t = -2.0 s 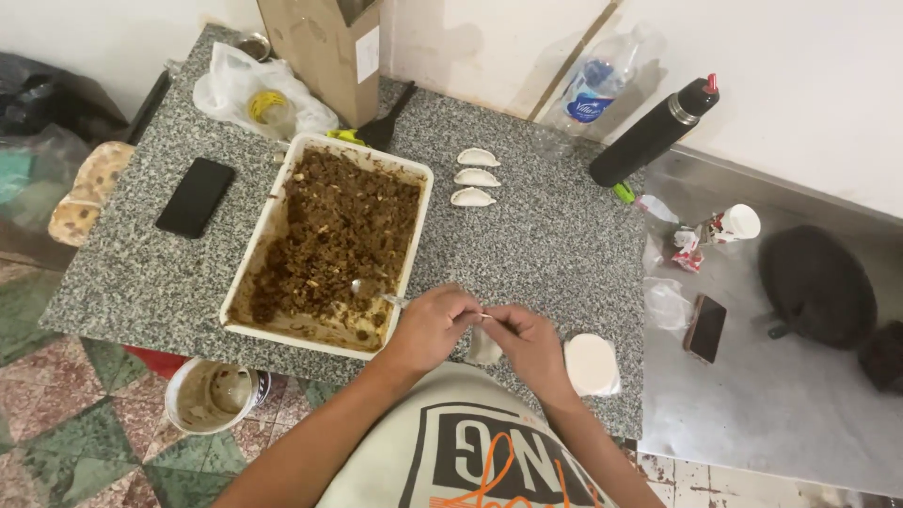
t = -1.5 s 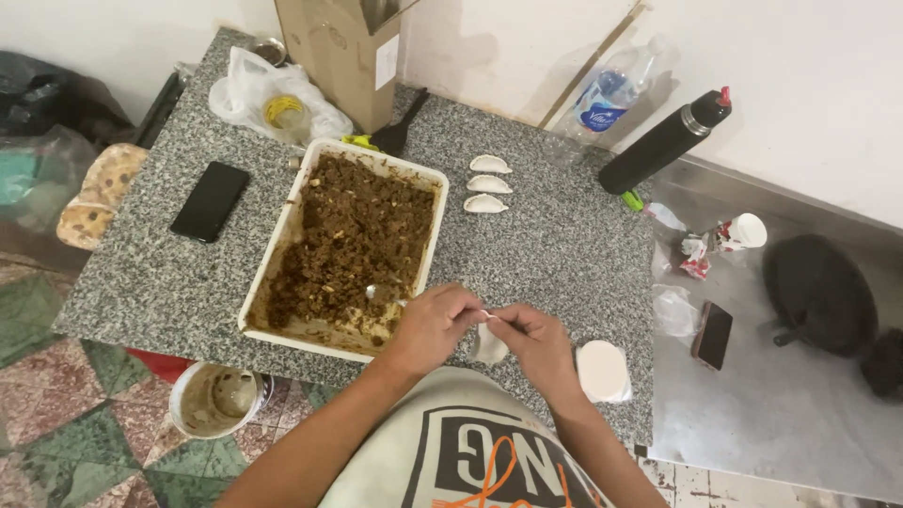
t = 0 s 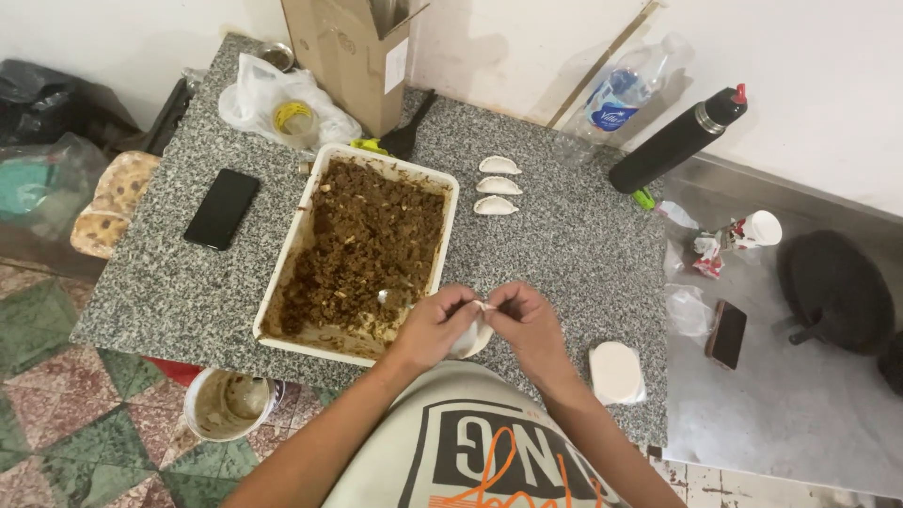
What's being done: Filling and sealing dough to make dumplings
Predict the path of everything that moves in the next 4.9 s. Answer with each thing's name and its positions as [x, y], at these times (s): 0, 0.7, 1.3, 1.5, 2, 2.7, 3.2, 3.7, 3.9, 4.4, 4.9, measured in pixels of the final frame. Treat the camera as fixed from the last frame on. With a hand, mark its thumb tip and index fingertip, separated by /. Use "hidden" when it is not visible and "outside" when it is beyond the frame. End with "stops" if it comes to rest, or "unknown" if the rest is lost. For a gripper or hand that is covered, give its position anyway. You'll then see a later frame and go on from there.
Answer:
crimped white dumpling: [473, 333] [470, 326] [467, 326] [480, 315] [477, 309] [469, 296] [468, 288] [467, 286] [474, 290] [472, 288] [467, 283]
left hand: [478, 310]/[482, 310] [471, 303]/[477, 301] [467, 297]/[473, 297] [494, 345]/[480, 302] [491, 341]/[480, 291] [486, 325]/[465, 277] [482, 321]/[459, 270] [482, 317]/[453, 265] [489, 323]/[460, 267] [489, 323]/[457, 266] [484, 321]/[451, 265]

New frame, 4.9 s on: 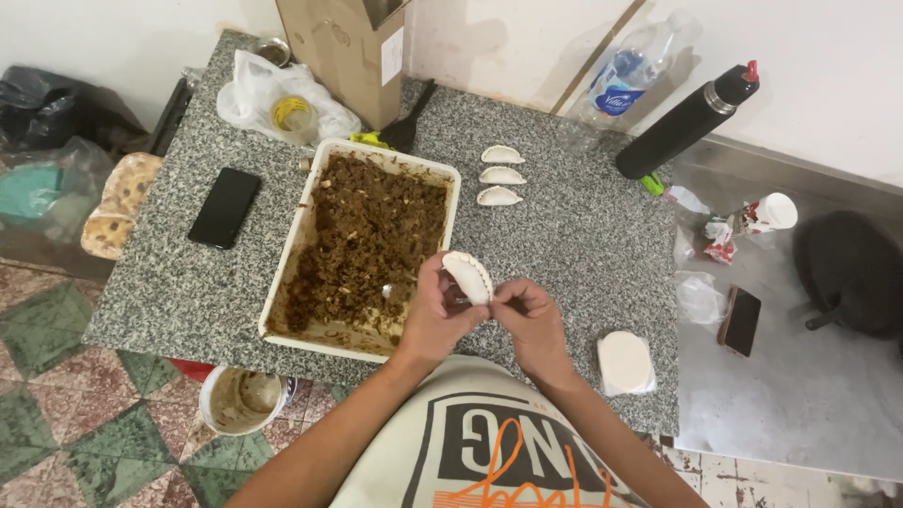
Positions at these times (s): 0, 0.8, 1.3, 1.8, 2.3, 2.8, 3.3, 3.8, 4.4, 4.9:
crimped white dumpling: [468, 277] [457, 272] [477, 297] [488, 307] [524, 248] [499, 220] [505, 224] stops
stack of dough discs: [625, 363] [625, 363] [625, 363] [625, 363] [625, 363] [625, 363] [638, 363] [658, 370] [723, 347] [694, 344]
left hand: [486, 315]/[452, 258] [475, 302]/[443, 260] [471, 291]/[469, 281] [485, 314]/[476, 288] [361, 356]/[368, 347] [330, 432]/[329, 416] [421, 384]/[417, 361] [561, 369]/[561, 357] [663, 380]/[663, 361] [651, 378]/[650, 365]
right hand: [488, 303]/[498, 301] [483, 310]/[488, 299] [497, 310]/[503, 278] [495, 318]/[497, 293] [536, 251]/[542, 244] [504, 231]/[512, 210] [608, 356]/[638, 326] [625, 358]/[624, 344] [724, 327]/[655, 312] [720, 329]/[664, 320]

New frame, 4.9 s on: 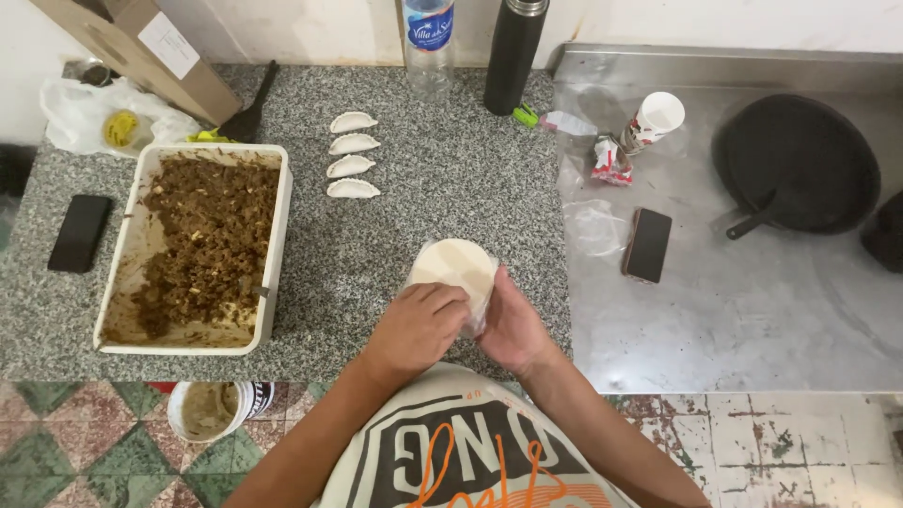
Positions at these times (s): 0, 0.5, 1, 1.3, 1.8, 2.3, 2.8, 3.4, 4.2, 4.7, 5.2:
stack of dough discs: [454, 279] [463, 289] [472, 308] [490, 311] [506, 304] stops
dough disc wrapper: hidden [465, 293] [468, 308] [442, 281] [491, 306] [523, 299] [733, 395] [571, 316] [199, 386] [70, 412] [71, 393]
clear plastic separator film: hidden hidden hidden hidden hidden [509, 260] [582, 225] [541, 221] stops
metal spoon: [255, 289] [255, 289] [255, 289] [255, 289] [255, 289] [255, 289] [255, 289] [255, 289] [272, 293] [276, 280] [210, 290]
left hand: [467, 325]/[467, 310] [453, 294]/[455, 295] [455, 303]/[448, 297] [428, 278]/[427, 281] [480, 290]/[491, 287] [520, 302]/[521, 296] [552, 235]/[564, 236] [509, 238]/[510, 216] [166, 386]/[189, 364] [26, 415]/[52, 381] [32, 398]/[54, 367]
right hand: [504, 259]/[457, 260] [474, 305]/[473, 272] [485, 312]/[480, 288] [512, 315]/[510, 295] [518, 280]/[491, 269] [539, 292]/[530, 281] [733, 421]/[740, 413] [583, 321]/[574, 302] [252, 312]/[244, 290] [258, 304]/[272, 294] [197, 308]/[170, 300]

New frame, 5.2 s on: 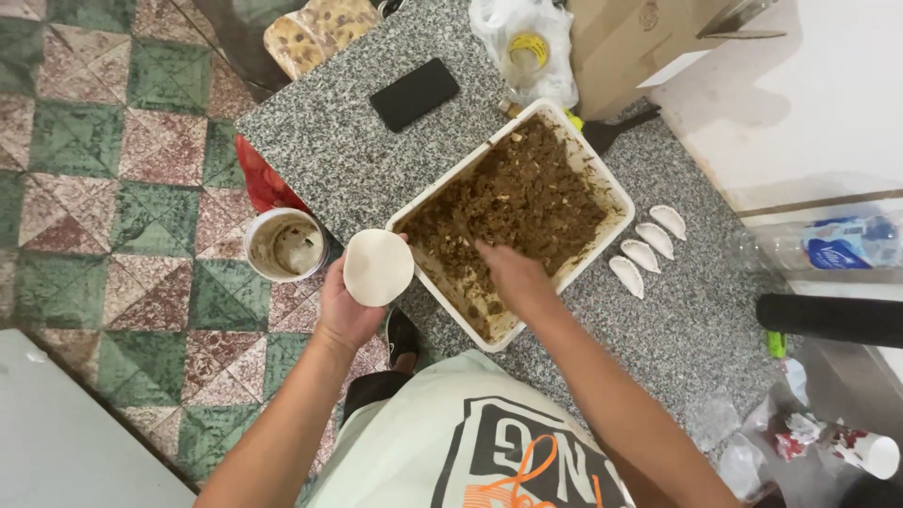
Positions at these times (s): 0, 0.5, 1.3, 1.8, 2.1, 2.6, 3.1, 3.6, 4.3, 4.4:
dough disc wrapper: [378, 267] [378, 266] [449, 217] [453, 207] [424, 213] [372, 253] [408, 243] [443, 222] stops
metal spoon: [474, 240] [446, 266] [467, 228] [485, 227] [497, 229] [466, 290] [458, 246] [457, 240] [467, 255] [492, 241]
left hand: [354, 245]/[380, 231] [352, 248]/[384, 228] [423, 196]/[451, 186] [424, 186]/[457, 176] [382, 191]/[429, 181] [337, 233]/[376, 219] [376, 221]/[412, 211] [413, 196]/[453, 183] stops
right hand: [499, 280]/[478, 246] [456, 279]/[441, 259] [484, 272]/[470, 231] [511, 286]/[498, 244] [522, 272]/[506, 239] [469, 298]/[452, 289] [484, 285]/[469, 244] [476, 296]/[463, 252] [496, 306]/[478, 265] [510, 293]/[499, 252]

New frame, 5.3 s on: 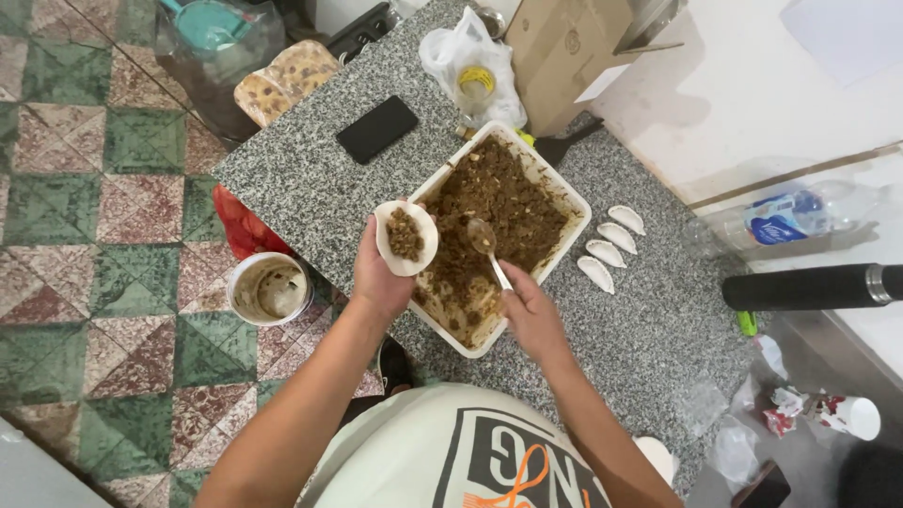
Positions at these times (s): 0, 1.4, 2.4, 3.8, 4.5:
dough disc wrapper: [405, 237] [537, 291] [539, 329] [591, 369] [644, 412]
metal spoon: [492, 257] hidden [490, 300] stops
left hand: [370, 219]/[402, 202] [536, 281]/[549, 264] [535, 319]/[537, 318] [589, 374]/[581, 354] [624, 402]/[621, 388]
right hand: [505, 292]/[497, 264] [535, 291]/[541, 281] [576, 325]/[562, 316] [620, 365]/[600, 361] [681, 422]/[661, 417]

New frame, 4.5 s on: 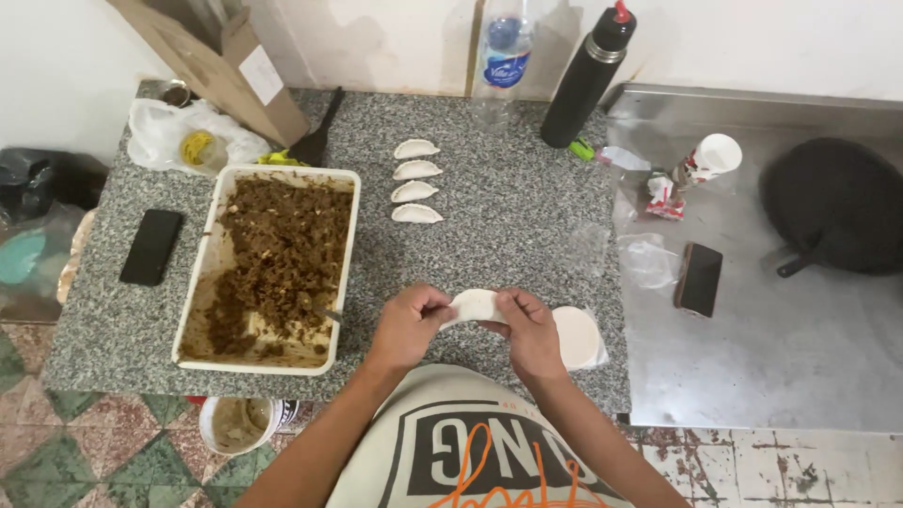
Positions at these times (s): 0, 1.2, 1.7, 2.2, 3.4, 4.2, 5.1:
dough disc wrapper: [474, 306] [541, 318] [540, 326] [533, 336] [530, 345] [536, 327] [529, 336]
left hand: [454, 310]/[449, 300] [532, 303]/[533, 303] [531, 309]/[534, 312] [531, 326]/[530, 324] [527, 325]/[528, 316] [511, 314]/[511, 298] [530, 337]/[526, 327]
right hand: [502, 292]/[490, 299] [559, 303]/[549, 310] [554, 316]/[542, 301] [539, 332]/[540, 327] [542, 329]/[536, 324] [544, 320]/[539, 318] [537, 313]/[532, 302]

